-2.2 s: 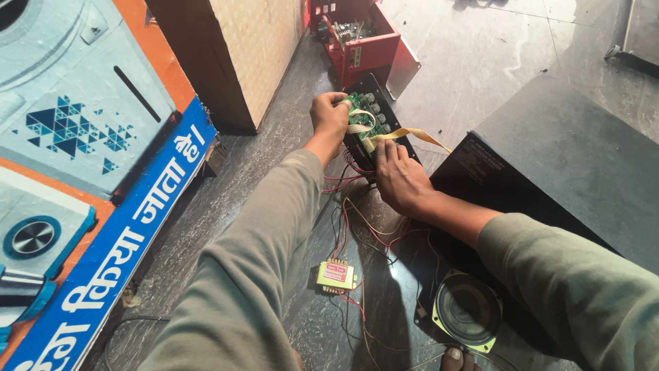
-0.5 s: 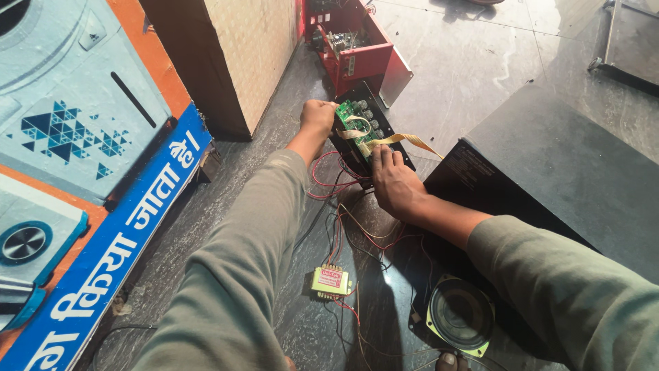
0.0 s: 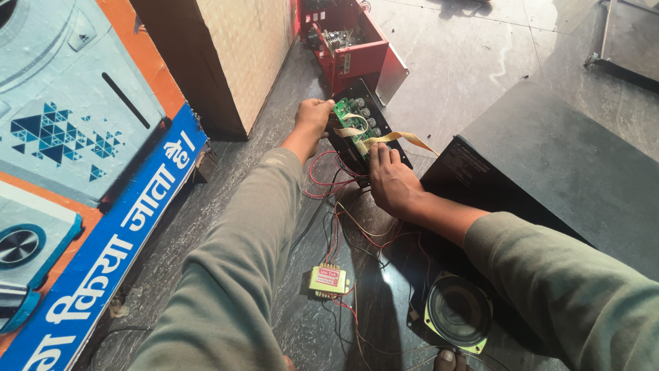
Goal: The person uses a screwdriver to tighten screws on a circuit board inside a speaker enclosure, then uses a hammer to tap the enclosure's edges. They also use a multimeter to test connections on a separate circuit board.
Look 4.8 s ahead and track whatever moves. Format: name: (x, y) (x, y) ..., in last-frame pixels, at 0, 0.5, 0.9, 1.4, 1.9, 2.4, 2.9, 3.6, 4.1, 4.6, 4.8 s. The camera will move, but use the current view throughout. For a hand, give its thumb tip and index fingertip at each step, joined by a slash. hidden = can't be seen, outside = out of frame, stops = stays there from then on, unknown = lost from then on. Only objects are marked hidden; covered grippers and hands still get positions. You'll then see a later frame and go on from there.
green circuit board assembly on black panel with wires: (360, 126) (354, 128) (353, 125) (356, 125) (357, 124) (358, 125) (362, 126) (343, 179) (345, 179) (349, 178) (352, 178)
left hand: (335, 99)/(335, 106) (332, 106)/(326, 108) (319, 105)/(329, 108) (325, 107)/(330, 108) (330, 106)/(335, 110) (329, 103)/(333, 110) (340, 103)/(344, 105) (334, 138)/(343, 133) (329, 151)/(322, 147) (323, 168)/(316, 161) (312, 160)/(302, 155)
right hand: (381, 179)/(380, 144) (370, 180)/(372, 144) (369, 176)/(372, 142) (372, 182)/(374, 143) (373, 184)/(376, 144) (370, 176)/(376, 145) (361, 184)/(363, 139) (366, 191)/(359, 171) (368, 204)/(365, 176) (370, 180)/(370, 174) (372, 171)/(375, 170)

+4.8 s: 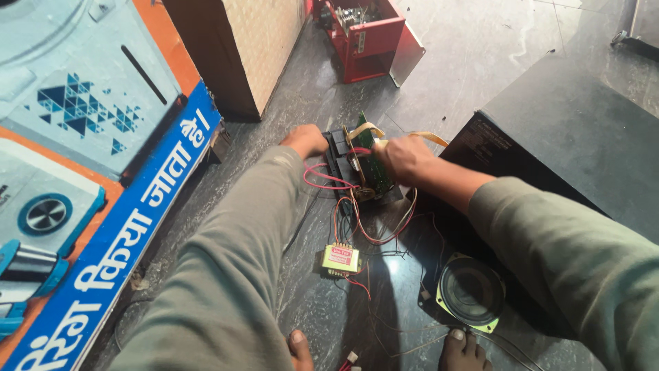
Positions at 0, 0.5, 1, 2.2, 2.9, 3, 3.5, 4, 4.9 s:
left hand: (323, 144)/(313, 139) (328, 109)/(323, 117) (338, 126)/(336, 137) (330, 151)/(324, 155) (339, 141)/(330, 127) (336, 142)/(331, 129) (349, 173)/(365, 142) (352, 176)/(358, 164) (356, 179)/(368, 143)
right hand: (384, 155)/(386, 154) (341, 198)/(336, 158) (362, 125)/(369, 145) (379, 187)/(397, 196) (391, 191)/(389, 192) (398, 187)/(394, 188) (386, 187)/(402, 191) (390, 168)/(392, 156) (381, 178)/(389, 170)

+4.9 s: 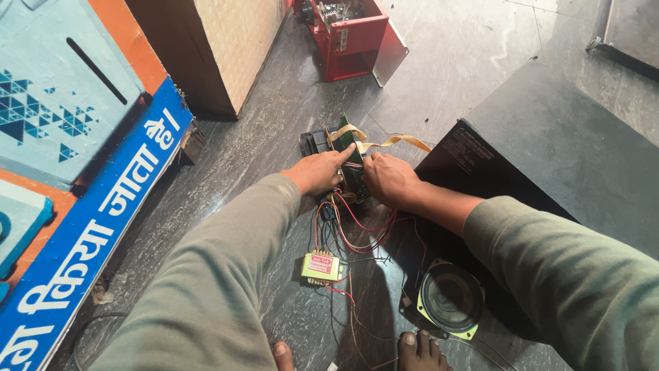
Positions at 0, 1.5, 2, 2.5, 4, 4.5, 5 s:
green circuit board assembly on black panel with wires: (346, 162) (346, 162) (346, 161) (353, 144) stops
left hand: (340, 179)/(352, 143) (338, 173)/(334, 161) (322, 168)/(311, 152) (331, 200)/(323, 195) (328, 97)/(335, 80) (333, 104)/(345, 86) (336, 112)/(339, 95)
right hand: (364, 179)/(373, 171) (357, 168)/(362, 150) (370, 185)/(383, 158) (380, 150)/(386, 133) (362, 105)/(365, 107) (360, 101)/(359, 100) (356, 107)/(360, 111)

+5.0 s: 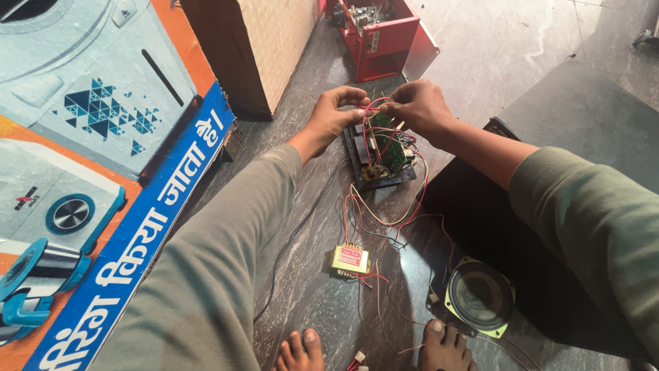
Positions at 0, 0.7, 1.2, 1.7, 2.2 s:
left hand: (363, 111)/(367, 95) (355, 118)/(341, 130) (332, 159)/(327, 145) (366, 178)/(377, 185) (386, 182)/(391, 186)
right hand: (383, 106)/(387, 110) (375, 137)/(376, 130) (358, 200)/(357, 196) (378, 185)/(368, 184) (393, 180)/(391, 179)

